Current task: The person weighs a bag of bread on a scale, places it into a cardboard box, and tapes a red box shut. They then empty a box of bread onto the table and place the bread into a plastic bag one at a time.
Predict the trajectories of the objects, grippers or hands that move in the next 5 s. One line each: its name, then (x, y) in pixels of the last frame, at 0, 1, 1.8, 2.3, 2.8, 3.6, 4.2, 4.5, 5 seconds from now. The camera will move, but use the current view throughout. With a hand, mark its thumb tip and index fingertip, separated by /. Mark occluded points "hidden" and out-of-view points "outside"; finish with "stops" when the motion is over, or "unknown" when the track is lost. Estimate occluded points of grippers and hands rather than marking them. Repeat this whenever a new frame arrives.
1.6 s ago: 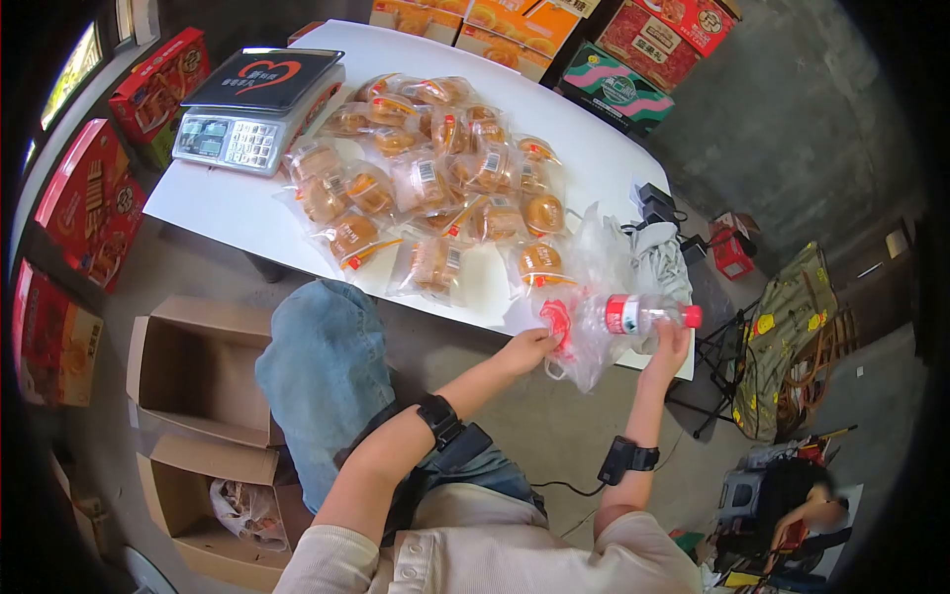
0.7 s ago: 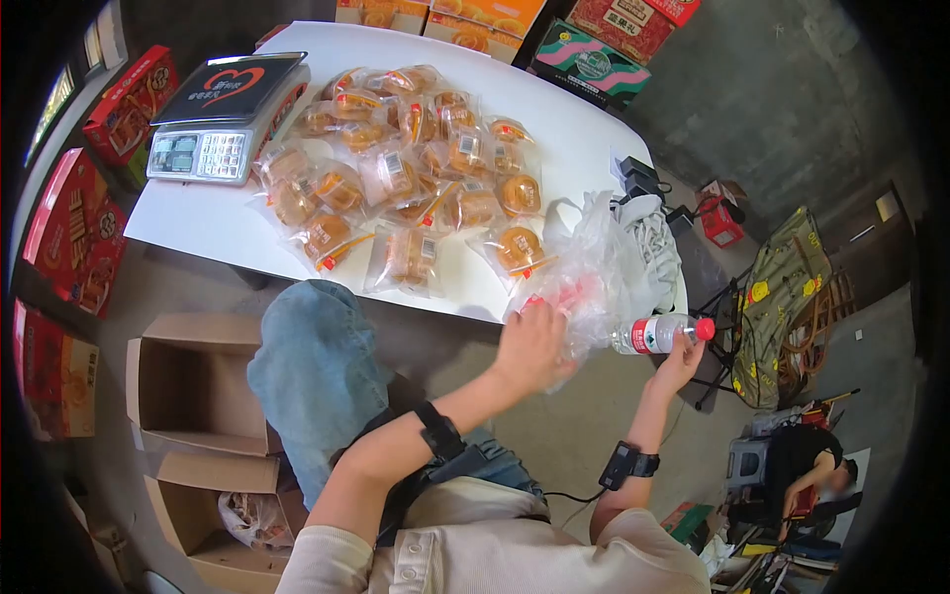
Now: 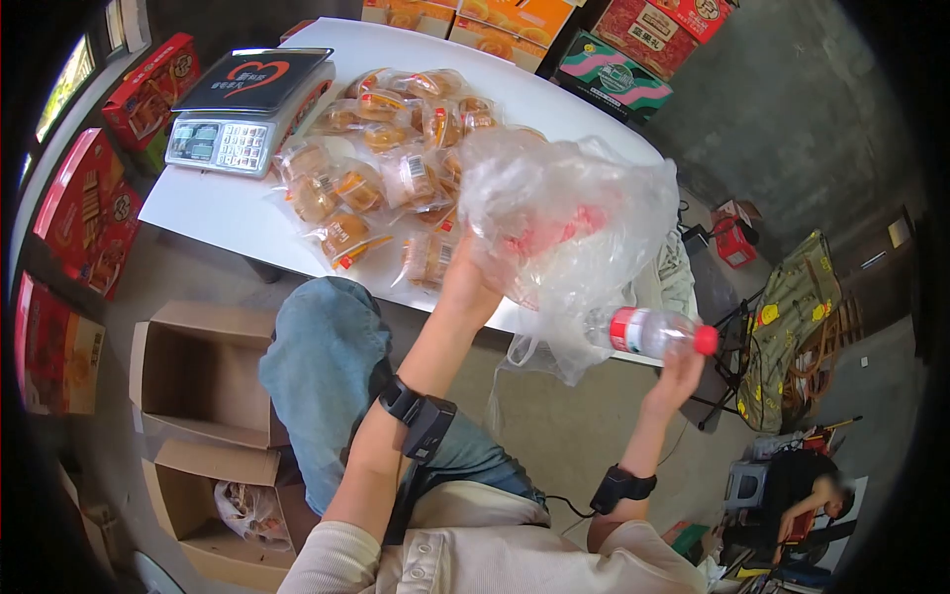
water bottle with red cap: (649, 331) (637, 265) stops
translucent plastic bag with red print: (564, 235) (270, 255) (292, 269) (252, 275) (226, 282) (230, 252) (224, 228) (205, 220) (218, 217)
left hand: (477, 215)/(504, 200) (138, 390)/(131, 358) (111, 402)/(102, 376) (221, 359)/(188, 323) (167, 402)/(110, 363) (219, 373)/(225, 366) (188, 338)/(173, 317) (166, 299)/(150, 274) (182, 278)/(172, 254)
right hand: (674, 347)/(695, 327) (638, 275)/(672, 261) (399, 256)/(374, 218) (315, 319)/(300, 296) (376, 265)/(360, 234) (351, 231)/(330, 191) (301, 164)/(298, 149) (327, 149)/(325, 138) (302, 228)/(303, 196)

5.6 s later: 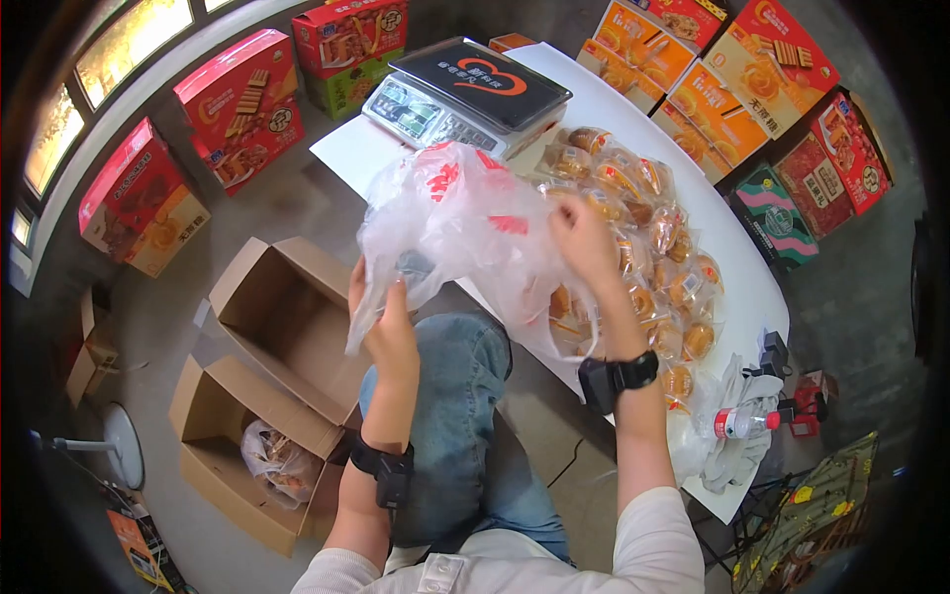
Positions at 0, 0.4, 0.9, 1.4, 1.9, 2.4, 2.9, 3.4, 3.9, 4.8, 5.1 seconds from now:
translucent plastic bag with red print: (463, 230) (481, 210) (474, 231) (459, 217) (468, 225) (472, 224) (473, 237) (486, 240) (497, 245) stops
wrapped bread bun: (564, 304) (564, 304) (564, 304) (532, 317) (552, 415) (478, 227) (478, 211) stops
wrapped bread bun: (598, 357) (598, 357) (598, 357) (598, 357) (598, 357) (598, 357) (598, 357) (598, 339) (659, 411) (639, 400) (632, 400)
left hand: (399, 280)/(373, 256) (411, 286)/(394, 251) (412, 289)/(395, 250) (414, 292)/(382, 249) (413, 302)/(389, 254) (415, 302)/(397, 252) (408, 296)/(392, 252) (420, 293)/(405, 256) (423, 295)/(416, 257) stops
right hand: (552, 217)/(556, 218) (627, 207)/(634, 184) (575, 337)/(595, 336) (513, 336)/(546, 303) (569, 440)/(570, 374) (462, 249)/(491, 206) (515, 354)/(519, 326) (581, 372)/(637, 345) (702, 419)/(657, 365) (682, 402)/(627, 357) (676, 397)/(619, 354)

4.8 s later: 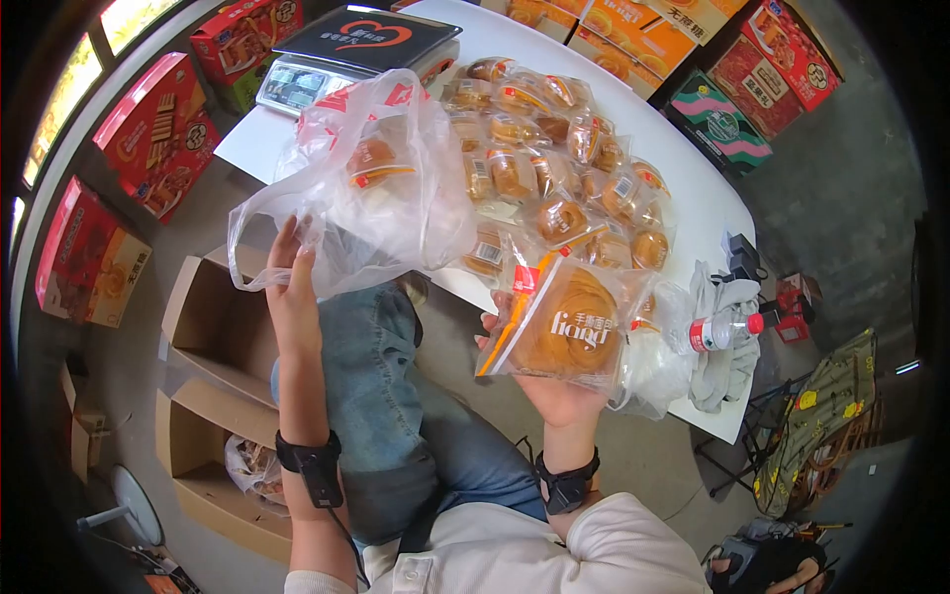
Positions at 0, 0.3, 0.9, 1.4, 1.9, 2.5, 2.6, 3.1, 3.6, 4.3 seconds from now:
translucent plastic bag with red print: (371, 181) (367, 183) (348, 183) (334, 182) (322, 175) (320, 173) (320, 174) (317, 167) (333, 171) (329, 170)
wrapped bread bun: (568, 319) (555, 320) (480, 308) (416, 305) (385, 297) (375, 294) (365, 290) (373, 277) (379, 265) (362, 199)
left hand: (304, 251)/(295, 216) (304, 252)/(295, 217) (300, 258)/(279, 216) (294, 260)/(266, 220) (282, 259)/(256, 217) (280, 256)/(256, 218) (281, 257)/(254, 220) (274, 251)/(243, 219) (275, 248)/(245, 235) (269, 252)/(233, 233)
right hand: (625, 313)/(544, 272) (614, 308)/(529, 269) (546, 289)/(445, 268) (489, 260)/(379, 258) (456, 254)/(358, 265) (437, 254)/(349, 269) (433, 252)/(338, 264) (440, 245)/(352, 247) (451, 241)/(364, 236) (355, 228)/(389, 179)

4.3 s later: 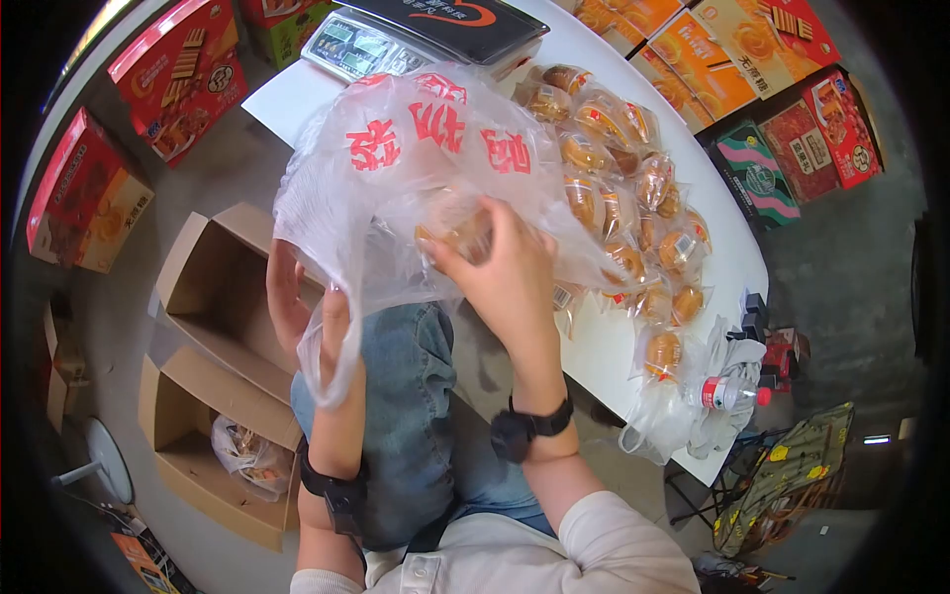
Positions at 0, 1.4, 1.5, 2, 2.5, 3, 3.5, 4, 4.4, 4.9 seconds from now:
translucent plastic bag with red print: (423, 186) (439, 172) (442, 170) (459, 186) (470, 201) (471, 205) (469, 204) (498, 212) (488, 211) (484, 203)
wrapped bread bun: (457, 230) (444, 206) (441, 208) (452, 223) (455, 221) (455, 221) (455, 221) (455, 221) (455, 221) hidden
wrapped bread bun: (561, 301) (561, 301) (561, 301) (561, 301) (561, 301) (554, 300) (573, 336) (637, 377) (607, 380) (486, 252)
left hand: (333, 282)/(276, 240) (362, 284)/(312, 229) (370, 284)/(318, 227) (382, 290)/(344, 229) (385, 296)/(341, 231) (386, 293)/(347, 239) (393, 290)/(348, 232) (397, 291)/(358, 232) (391, 295)/(353, 237) (396, 302)/(357, 234)
right hand: (438, 260)/(486, 206) (439, 221)/(453, 182) (435, 225)/(450, 191) (463, 271)/(482, 230) (556, 330)/(601, 310) (541, 319)/(590, 288) (571, 357)/(616, 322) (689, 392)/(657, 356) (665, 397)/(630, 346) (491, 271)/(517, 218)

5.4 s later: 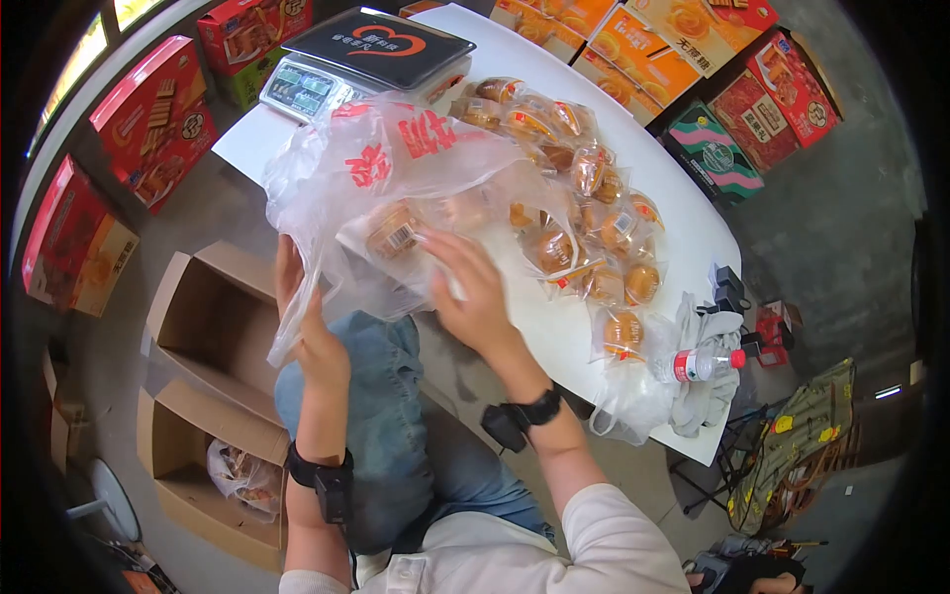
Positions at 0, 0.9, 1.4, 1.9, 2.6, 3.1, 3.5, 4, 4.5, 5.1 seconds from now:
translucent plastic bag with red print: (386, 193) (385, 206) (395, 211) (389, 208) (376, 203) (381, 210) (385, 211) stops
wrapped bread bun: (552, 249) (627, 283) (608, 333) (565, 355) (431, 255) (392, 231) stops
wrapped bread bun: (622, 334) (622, 334) (622, 334) (622, 334) (622, 334) (622, 334) (623, 329) (621, 333) (600, 349) (560, 329)
left hand: (307, 287)/(283, 237) (299, 289)/(285, 248) (291, 291)/(295, 257) (291, 288)/(289, 253) (300, 312)/(274, 247) (284, 307)/(268, 248) (273, 307)/(274, 254) stops
right hand: (442, 273)/(432, 245) (613, 307)/(667, 292) (678, 354)/(611, 291) (627, 350)/(566, 290) (434, 260)/(456, 221) (459, 303)/(470, 258) (614, 336)/(654, 319) (662, 360)/(639, 316) (663, 377)/(608, 313) (538, 367)/(608, 315)

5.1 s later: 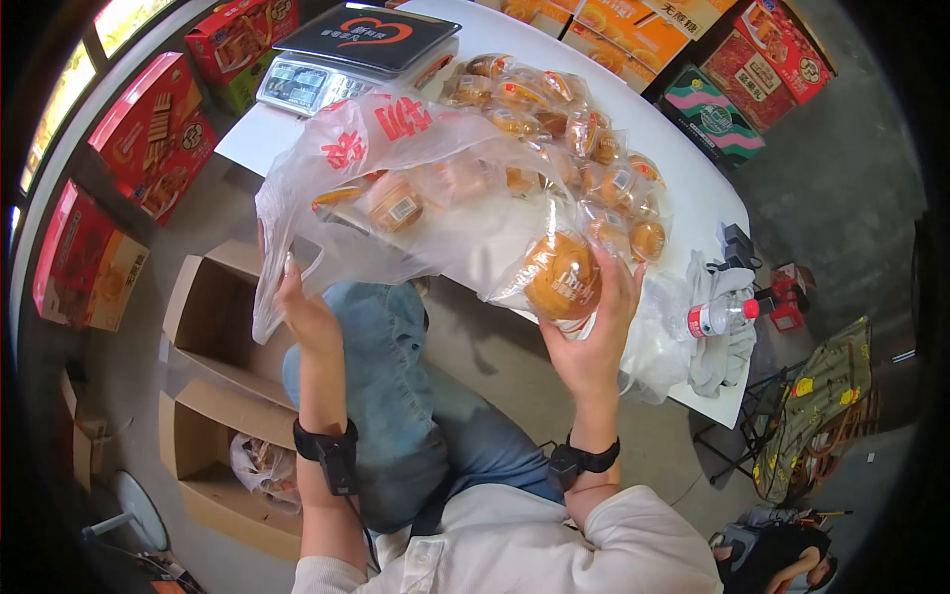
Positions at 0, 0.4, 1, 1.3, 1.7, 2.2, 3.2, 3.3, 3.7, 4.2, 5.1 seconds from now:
translucent plastic bag with red print: (383, 186) (381, 188) (383, 187) (385, 186) (399, 186) (399, 186) (399, 186) (399, 186) (399, 186) (399, 186) (403, 178)
wrapped bread bun: (563, 276) (559, 281) (565, 283) (582, 286) (616, 298) (578, 304) (593, 333) (593, 331) (573, 329) (549, 321) (549, 315)
left hand: (283, 266)/(279, 226) (285, 262)/(278, 223) (290, 264)/(272, 227) (287, 287)/(235, 269) (502, 417)/(451, 350) (533, 311)/(526, 275) (547, 405)/(538, 344) (548, 396)/(535, 338) (526, 371)/(522, 349) (299, 308)/(236, 287) (442, 314)/(436, 289)
right hand: (544, 315)/(604, 250) (545, 312)/(601, 263) (550, 315)/(607, 270) (561, 319)/(628, 266) (577, 332)/(663, 282) (583, 387)/(664, 296) (659, 368)/(647, 298) (649, 368)/(653, 301) (614, 368)/(624, 299) (611, 342)/(604, 295) (613, 336)/(603, 290)

